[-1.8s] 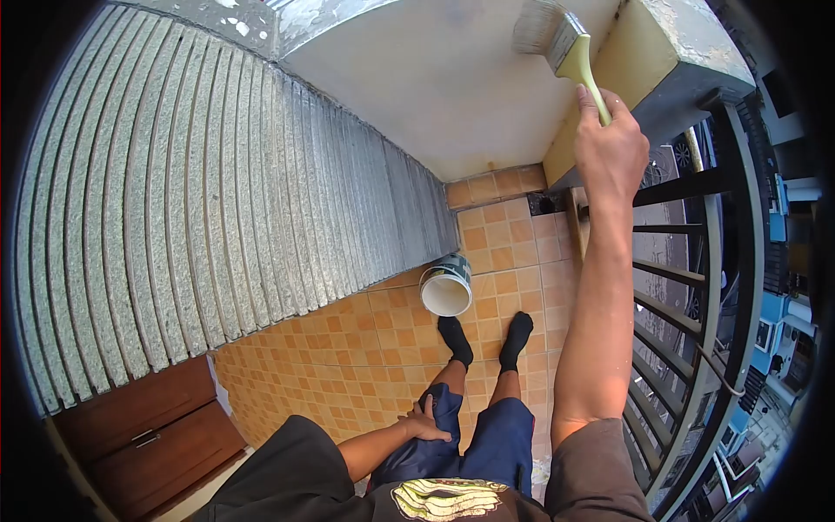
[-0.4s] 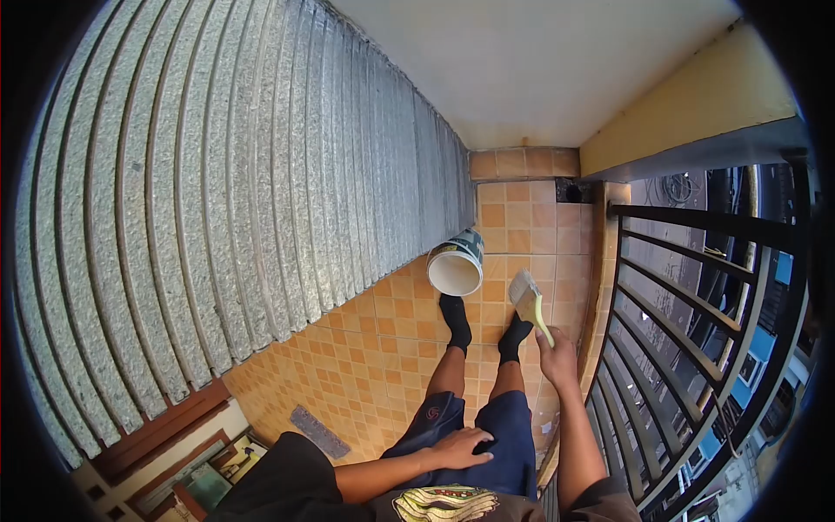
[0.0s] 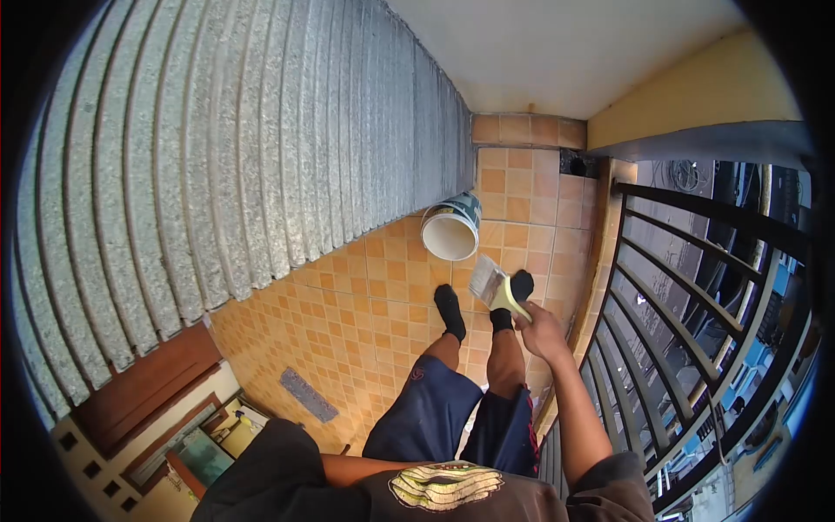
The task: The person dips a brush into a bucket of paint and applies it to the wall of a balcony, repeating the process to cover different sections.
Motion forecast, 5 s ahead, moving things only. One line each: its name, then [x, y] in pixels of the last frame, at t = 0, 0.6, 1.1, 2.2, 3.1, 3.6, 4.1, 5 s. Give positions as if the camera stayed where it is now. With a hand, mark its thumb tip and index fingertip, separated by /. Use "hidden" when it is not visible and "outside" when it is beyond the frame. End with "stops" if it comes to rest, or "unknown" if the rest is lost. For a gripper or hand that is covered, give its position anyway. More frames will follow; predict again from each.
wide paintbrush with pale yellow handle: [498, 291] [445, 239] [439, 234] [444, 237] [445, 237] [449, 242] [522, 241] [497, 143]
left hand: [495, 476]/[495, 478] [394, 255]/[394, 254] [406, 222]/[401, 211] [404, 218]/[402, 208] [405, 218]/[403, 203] [410, 213]/[408, 196] [393, 213]/[393, 214] [239, 227]/[233, 193]
right hand: [517, 313]/[519, 306] [462, 244]/[463, 246] [447, 230]/[448, 227] [448, 230]/[450, 227] [449, 229]/[450, 226] [463, 246]/[465, 236] [530, 263]/[522, 249] [493, 154]/[491, 157]

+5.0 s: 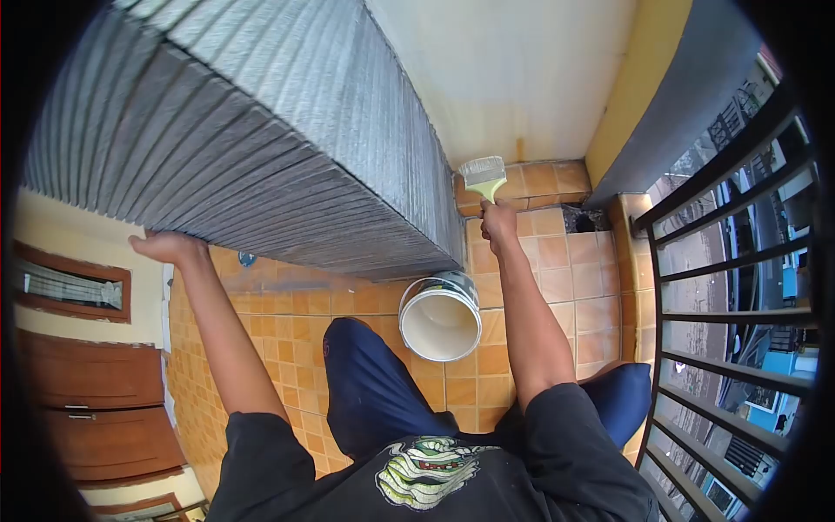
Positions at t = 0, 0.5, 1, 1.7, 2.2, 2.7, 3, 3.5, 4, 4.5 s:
wide paintbrush with pale yellow handle: [485, 183] [467, 164] [467, 165] [443, 101] [475, 182] [445, 111] [447, 92] [432, 71] [442, 103] [460, 137]
left hand: [131, 237]/[144, 201] [132, 231]/[137, 212] [138, 221]/[141, 198] [140, 222]/[143, 201] [134, 232]/[136, 211] [132, 230]/[134, 231] [136, 230]/[138, 215] [137, 224]/[144, 196] [137, 224]/[145, 199] [140, 218]/[144, 191]
right hand: [482, 199]/[480, 205] [463, 180]/[466, 184] [470, 180]/[473, 184] [469, 114]/[464, 114] [476, 194]/[477, 202] [455, 119]/[459, 116] [458, 117]/[461, 111] [449, 99]/[454, 98] [464, 132]/[463, 127] [455, 98]/[462, 99]

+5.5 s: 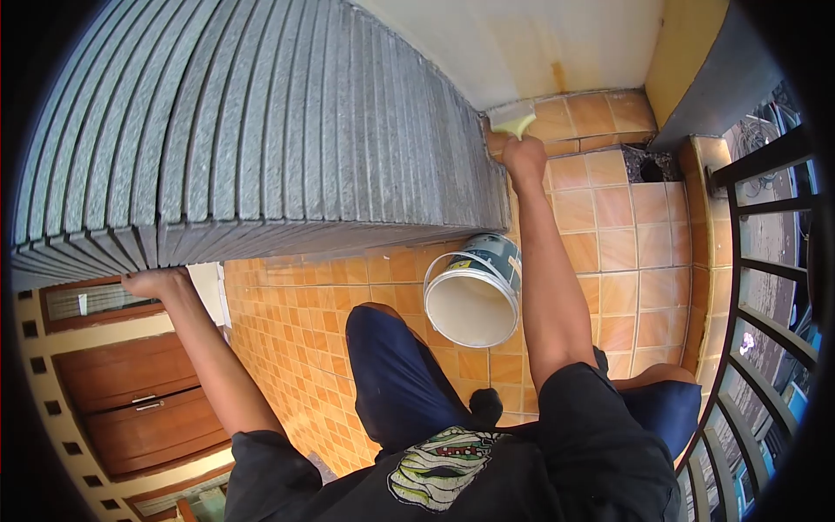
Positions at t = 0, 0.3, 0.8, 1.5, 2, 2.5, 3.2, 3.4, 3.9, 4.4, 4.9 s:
wide paintbrush with pale yellow handle: [513, 123] [451, 52] [502, 116] [502, 113] [474, 11] [502, 62] [525, 64] [502, 7] [539, 119] [558, 91] [588, 105]
left hand: [121, 266]/[124, 239] [125, 262]/[126, 239] [121, 270]/[125, 241] [121, 271]/[127, 241] [122, 272]/[126, 244] [119, 265]/[122, 239] [121, 266]/[125, 239] [122, 265]/[126, 241] [138, 275]/[144, 248] [442, 276]/[432, 269] [438, 293]/[427, 281]
right hand: [506, 132]/[513, 142] [466, 84]/[471, 78] [502, 125]/[506, 132] [504, 118]/[502, 134] [492, 34]/[498, 46] [512, 75]/[518, 91] [530, 79]/[534, 91] [530, 38]/[537, 47] [542, 131]/[542, 146] [565, 114]/[563, 118] [589, 128]/[587, 136]

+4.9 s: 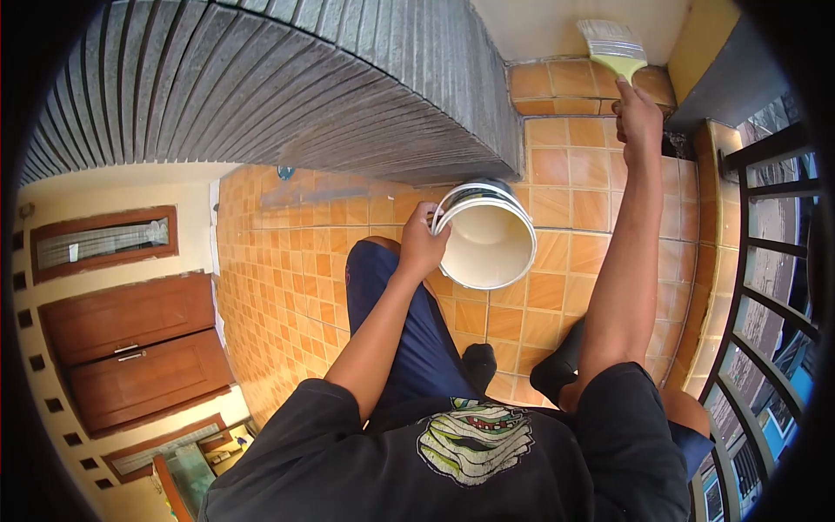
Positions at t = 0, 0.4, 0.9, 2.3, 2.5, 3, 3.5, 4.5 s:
wide paintbrush with pale yellow handle: [617, 57] [624, 70] hidden [528, 41] outside [526, 53] [537, 77] outside

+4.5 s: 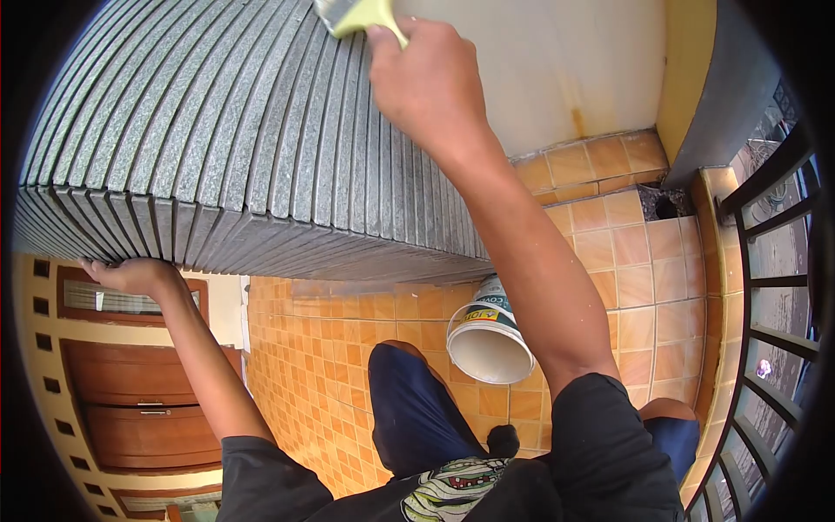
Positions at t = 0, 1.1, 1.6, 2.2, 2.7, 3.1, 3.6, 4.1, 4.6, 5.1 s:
wide paintbrush with pale yellow handle: [360, 12] [493, 94] [514, 125] [437, 66] [492, 109] [462, 75] [477, 99] [498, 122] [536, 159] [520, 132]
right hand: [384, 36]/[392, 58] [497, 105]/[507, 117] [524, 145]/[530, 153] [451, 81]/[465, 91] [506, 133]/[517, 129] [483, 98]/[492, 87] [496, 125]/[504, 116] [516, 150]/[523, 142] [535, 172]/[539, 180] [529, 151]/[533, 153]

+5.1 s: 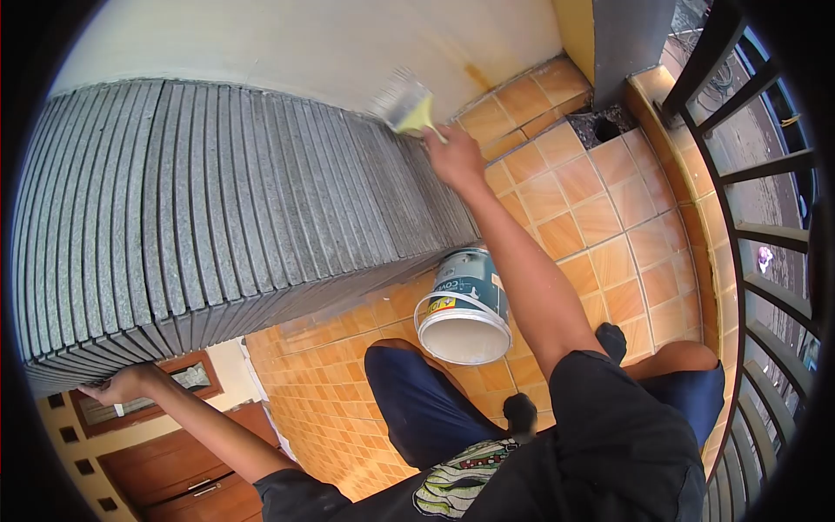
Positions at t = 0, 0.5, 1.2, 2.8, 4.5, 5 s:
wide paintbrush with pale yellow handle: [412, 112] [454, 141] hidden hidden hidden [503, 180]
right hand: [426, 128]/[435, 127] [459, 149]/[468, 158] [244, 95]/[267, 93] unknown

